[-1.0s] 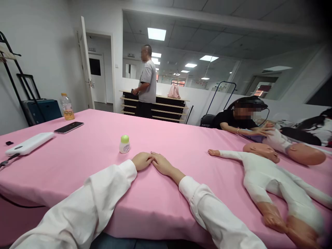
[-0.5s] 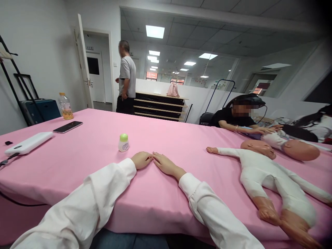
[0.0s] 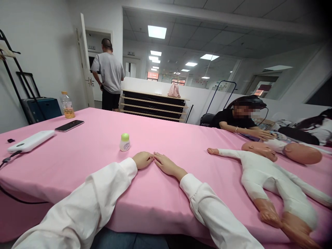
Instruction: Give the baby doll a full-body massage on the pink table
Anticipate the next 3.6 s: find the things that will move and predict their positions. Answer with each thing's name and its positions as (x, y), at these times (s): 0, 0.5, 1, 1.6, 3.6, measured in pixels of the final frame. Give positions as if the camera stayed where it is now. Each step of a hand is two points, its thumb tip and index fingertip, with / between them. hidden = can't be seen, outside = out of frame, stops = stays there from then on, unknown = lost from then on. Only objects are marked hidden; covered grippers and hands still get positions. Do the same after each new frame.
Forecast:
baby doll with white cloth body: (260, 169) (260, 169) (260, 169) (260, 169) (267, 176)
left hand: (153, 159)/(155, 161) (153, 159)/(155, 161) (152, 159)/(155, 161) (153, 159)/(155, 161) (254, 199)/(257, 202)
right hand: (154, 160)/(150, 155) (154, 160)/(150, 155) (155, 161)/(152, 156) (156, 161)/(153, 156) (279, 230)/(277, 227)

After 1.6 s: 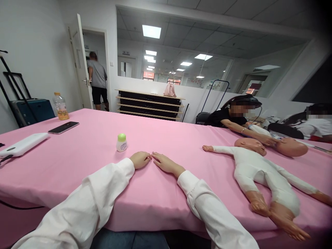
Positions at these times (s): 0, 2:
left hand: (150, 158)/(152, 160) (245, 191)/(248, 194)
right hand: (153, 160)/(150, 155) (267, 219)/(266, 215)

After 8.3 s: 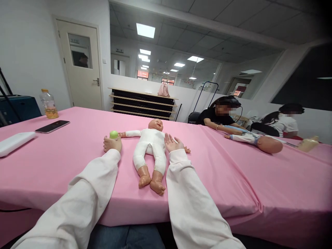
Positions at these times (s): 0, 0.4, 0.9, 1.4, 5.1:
small white bottle with green cap: (114, 139) (123, 138) (153, 148) (119, 137) (119, 139)
left hand: (120, 136)/(106, 137) (127, 141)/(119, 134) (144, 147)/(150, 144) (125, 140)/(116, 135) (158, 156)/(160, 144)
right hand: (175, 133)/(169, 132) (161, 139)/(149, 139) stops

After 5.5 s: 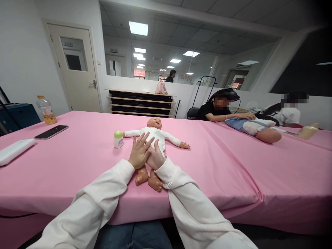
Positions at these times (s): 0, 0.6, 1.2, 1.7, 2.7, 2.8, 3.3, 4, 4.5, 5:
left hand: (151, 148)/(153, 137) (149, 128)/(147, 122) (152, 118)/(150, 114) (150, 119)/(149, 116) stops

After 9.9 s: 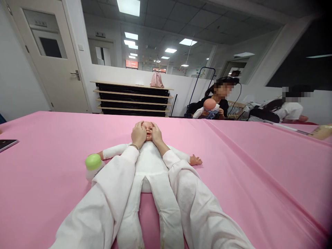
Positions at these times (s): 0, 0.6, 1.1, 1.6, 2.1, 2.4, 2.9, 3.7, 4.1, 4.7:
left hand: (142, 126)/(144, 121) (148, 133)/(145, 126) (150, 139)/(144, 127) stops
right hand: (153, 127)/(150, 122) (156, 132)/(156, 127) (152, 137)/(156, 129) stops

